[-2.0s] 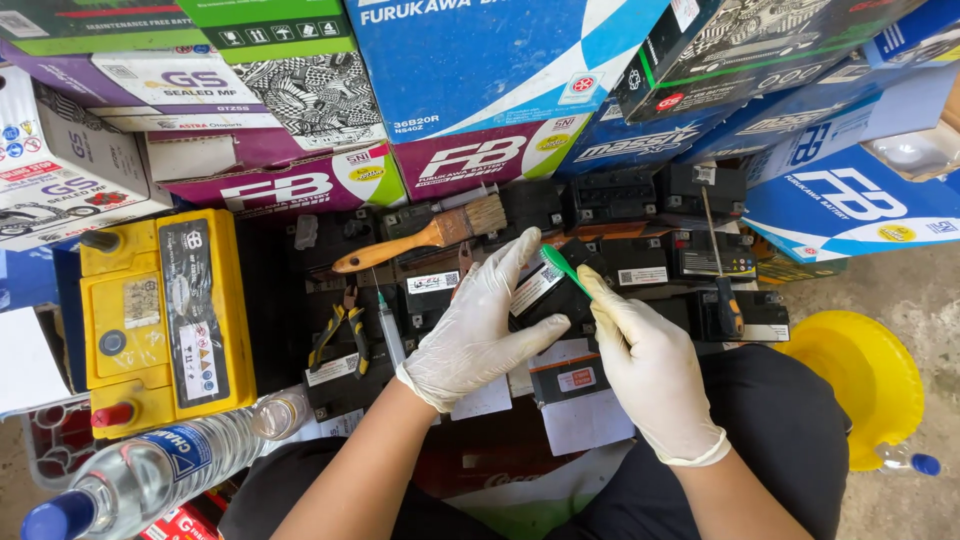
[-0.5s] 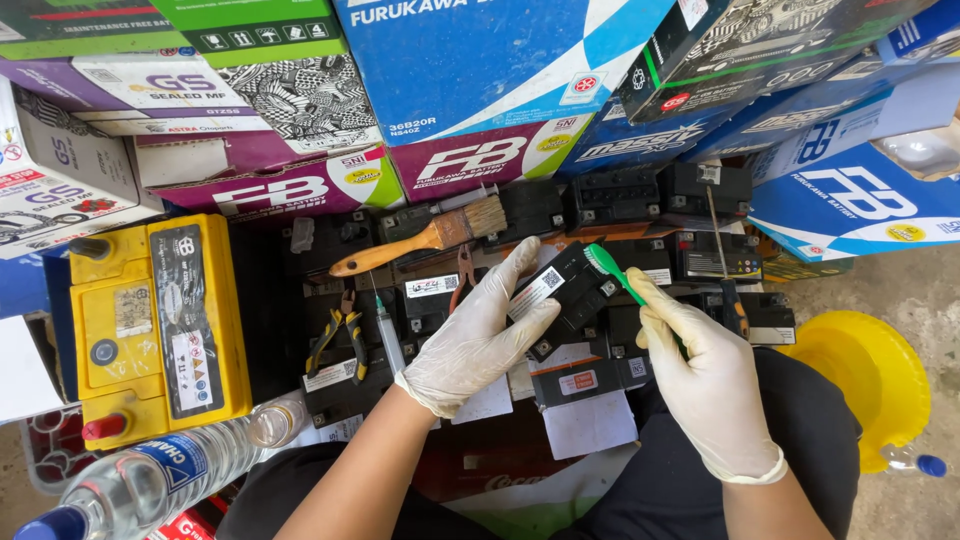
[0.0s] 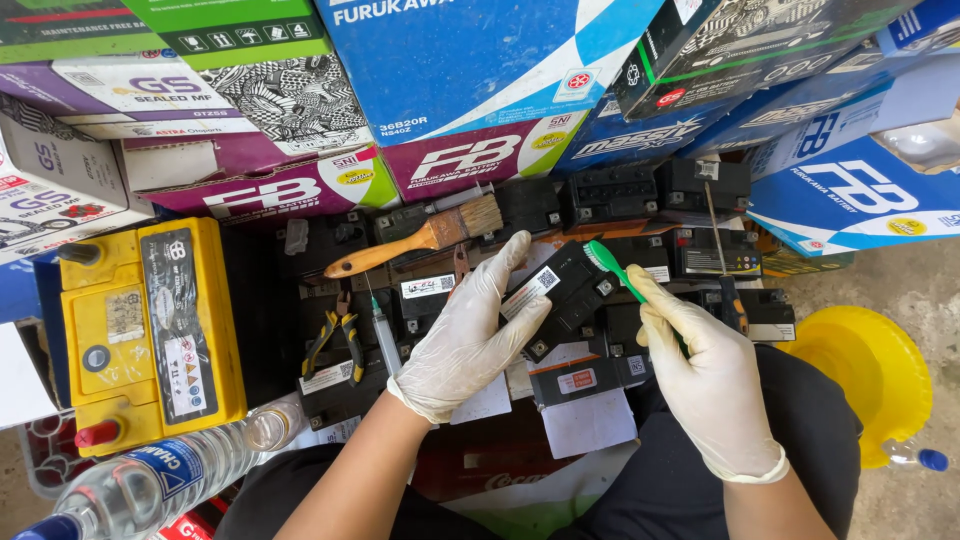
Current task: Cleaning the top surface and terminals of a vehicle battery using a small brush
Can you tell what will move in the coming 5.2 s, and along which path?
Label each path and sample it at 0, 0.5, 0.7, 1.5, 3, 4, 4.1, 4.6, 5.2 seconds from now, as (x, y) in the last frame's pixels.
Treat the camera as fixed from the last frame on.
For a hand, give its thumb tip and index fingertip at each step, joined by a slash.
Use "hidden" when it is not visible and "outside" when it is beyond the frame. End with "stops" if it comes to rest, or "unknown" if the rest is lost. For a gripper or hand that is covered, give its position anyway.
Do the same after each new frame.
green toothbrush: (627, 280) (630, 277) (643, 268) (605, 249) (585, 307) (599, 269) (578, 286) (615, 321) (575, 348)
left hand: (541, 306)/(525, 236) (542, 306)/(528, 240) (544, 307)/(528, 242) (541, 308)/(522, 240) (528, 318)/(510, 238) (526, 323)/(525, 252) (526, 323)/(527, 251) (525, 323)/(576, 279) (523, 321)/(570, 276)
right hand: (647, 322)/(638, 270) (651, 318)/(642, 268) (662, 309)/(657, 260) (591, 280)/(595, 248) (615, 344)/(597, 297) (619, 299)/(611, 259) (603, 322)/(592, 277) (642, 360)/(633, 312) (603, 378)/(591, 340)

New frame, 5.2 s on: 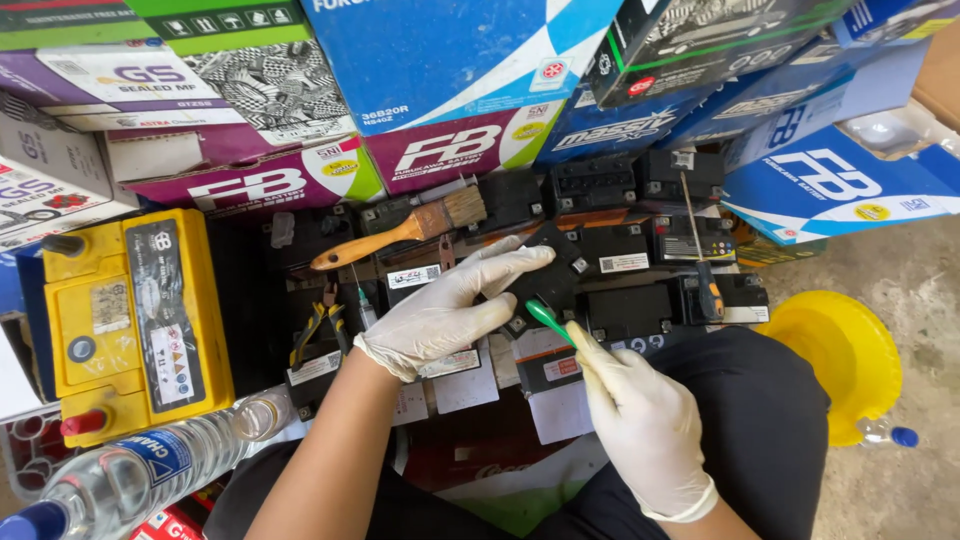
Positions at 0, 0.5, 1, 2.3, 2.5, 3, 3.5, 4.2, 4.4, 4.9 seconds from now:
green toothbrush: (561, 332) (565, 336) (539, 359) (595, 295) (604, 263) (595, 238) (602, 221) (568, 208) (555, 212) (561, 201)
left hand: (509, 304)/(554, 260) (512, 307)/(557, 266) (511, 306)/(557, 268) (511, 308)/(562, 266) (523, 307)/(564, 253) (515, 311)/(504, 213) (517, 308)/(507, 212) (533, 351)/(519, 285) (532, 354)/(523, 298) (529, 338)/(524, 280)
right hand: (588, 360)/(576, 323) (592, 369)/(580, 329) (571, 388)/(553, 349) (615, 324)/(611, 287) (627, 290)/(616, 262) (620, 263)/(604, 241) (623, 240)/(613, 222) (569, 239)/(552, 213) (570, 240)/(545, 217) (578, 228)/(552, 213)

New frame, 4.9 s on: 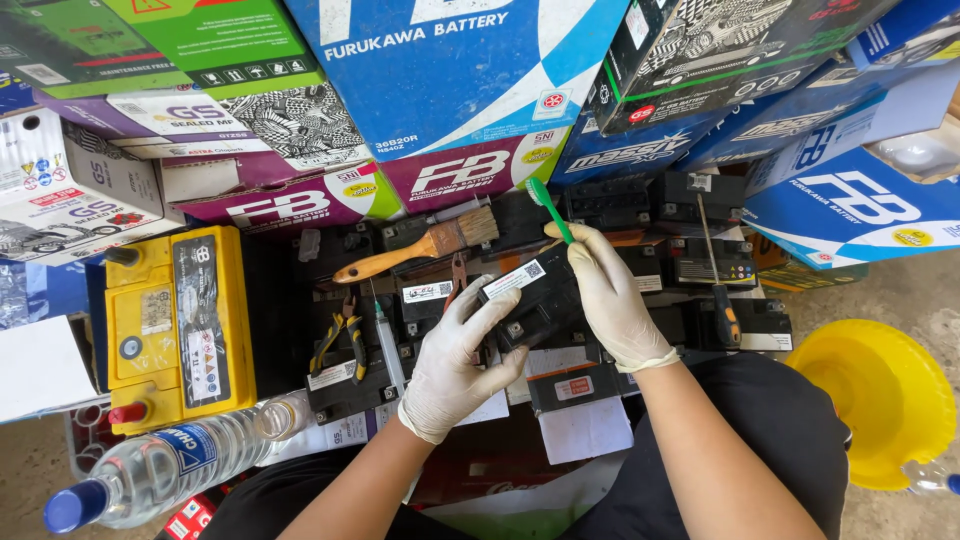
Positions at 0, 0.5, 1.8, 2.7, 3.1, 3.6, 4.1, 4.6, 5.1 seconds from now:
green toothbrush: (558, 219) (560, 216) (565, 220) (579, 219) (579, 275) (547, 280) (584, 274) (516, 298) (507, 308)
left hand: (525, 351)/(519, 294) (514, 336)/(500, 277) (523, 366)/(512, 265) (531, 354)/(506, 266) (526, 354)/(507, 268) (522, 361)/(506, 267) (525, 359)/(505, 268) stops
right hand: (574, 246)/(550, 231) (572, 242)/(548, 235) (579, 234)/(561, 247) (602, 232)/(581, 238) (611, 320)/(591, 271) (580, 327)/(560, 280) (613, 325)/(598, 277) (545, 353)/(530, 300) (539, 362)/(522, 314)

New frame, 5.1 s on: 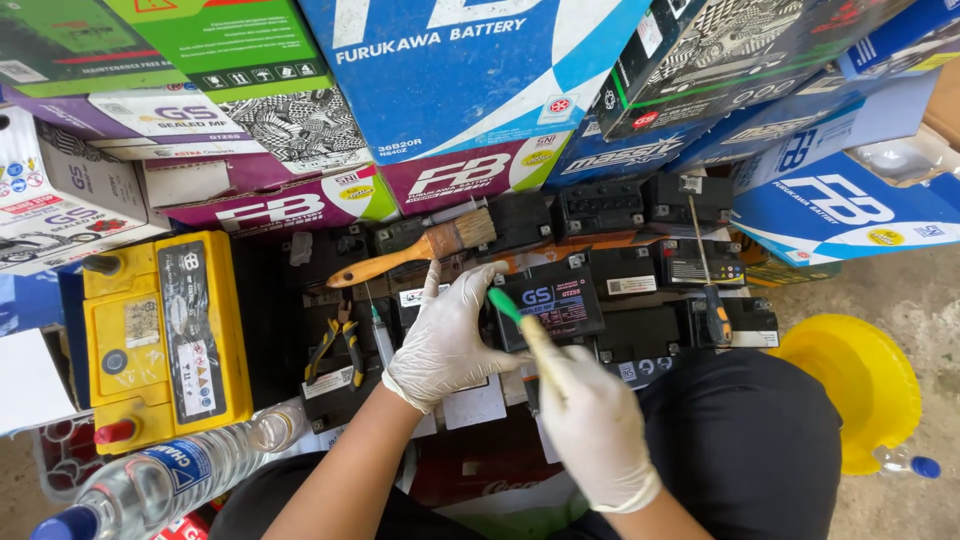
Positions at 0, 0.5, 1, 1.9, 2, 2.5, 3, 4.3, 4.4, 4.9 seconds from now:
green toothbrush: (514, 314) (565, 299) (558, 299) (514, 314) (522, 343) (524, 352) (521, 340) (530, 353) (527, 319) (527, 331)
right hand: (547, 367)/(531, 320) (595, 353)/(581, 303) (583, 353)/(572, 304) (545, 362)/(526, 317) (557, 391)/(535, 345) (565, 401)/(537, 357) (561, 389)/(533, 345) (573, 397)/(545, 354) (564, 364)/(542, 320) (568, 375)/(542, 334)

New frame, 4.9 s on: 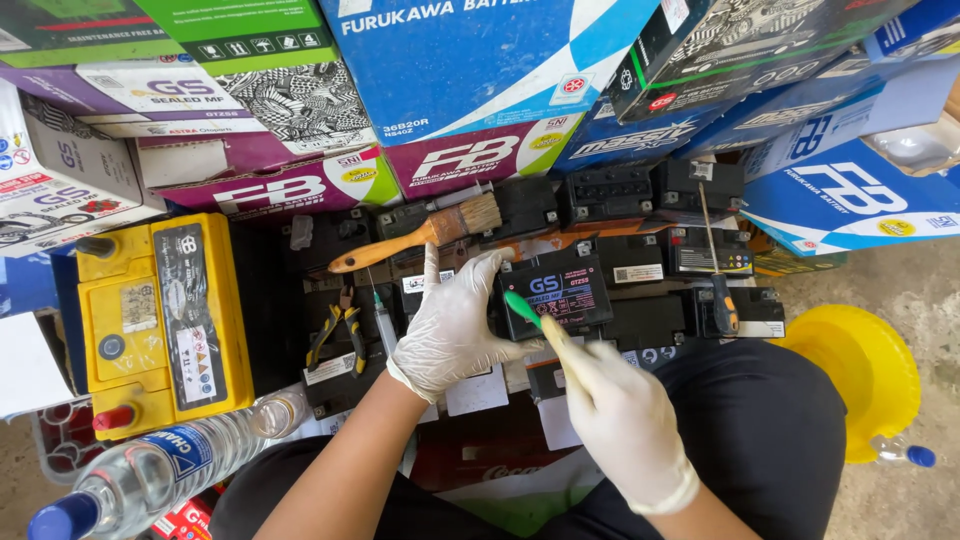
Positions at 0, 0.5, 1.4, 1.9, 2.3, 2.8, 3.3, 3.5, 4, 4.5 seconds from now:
green toothbrush: (534, 318) (536, 336) (587, 311) (616, 297) (615, 311) (618, 331) (613, 306) (622, 340) (623, 339) (546, 316)
right hand: (576, 363)/(550, 322) (576, 384)/(552, 339) (639, 336)/(620, 297) (642, 345)/(633, 300) (641, 356)/(633, 313) (645, 377)/(634, 333) (638, 355)/(631, 308) (649, 387)/(641, 345) (647, 389)/(640, 346) (582, 364)/(564, 319)

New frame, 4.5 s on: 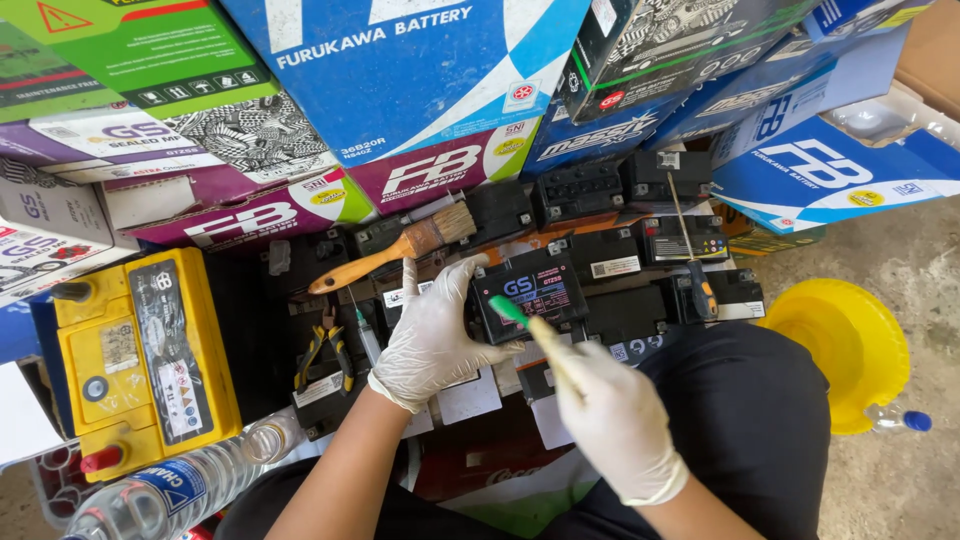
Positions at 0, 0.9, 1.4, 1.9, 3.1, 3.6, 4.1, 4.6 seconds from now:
green toothbrush: (522, 318) (529, 342) (563, 324) (548, 304) (516, 335) (580, 325) (502, 291) (572, 325)
right hand: (561, 362)/(538, 320) (572, 385)/(546, 344) (591, 370)/(582, 333) (577, 346)/(565, 307) (561, 379)/(533, 335) (606, 372)/(599, 333) (536, 333)/(516, 293) (605, 369)/(588, 326)

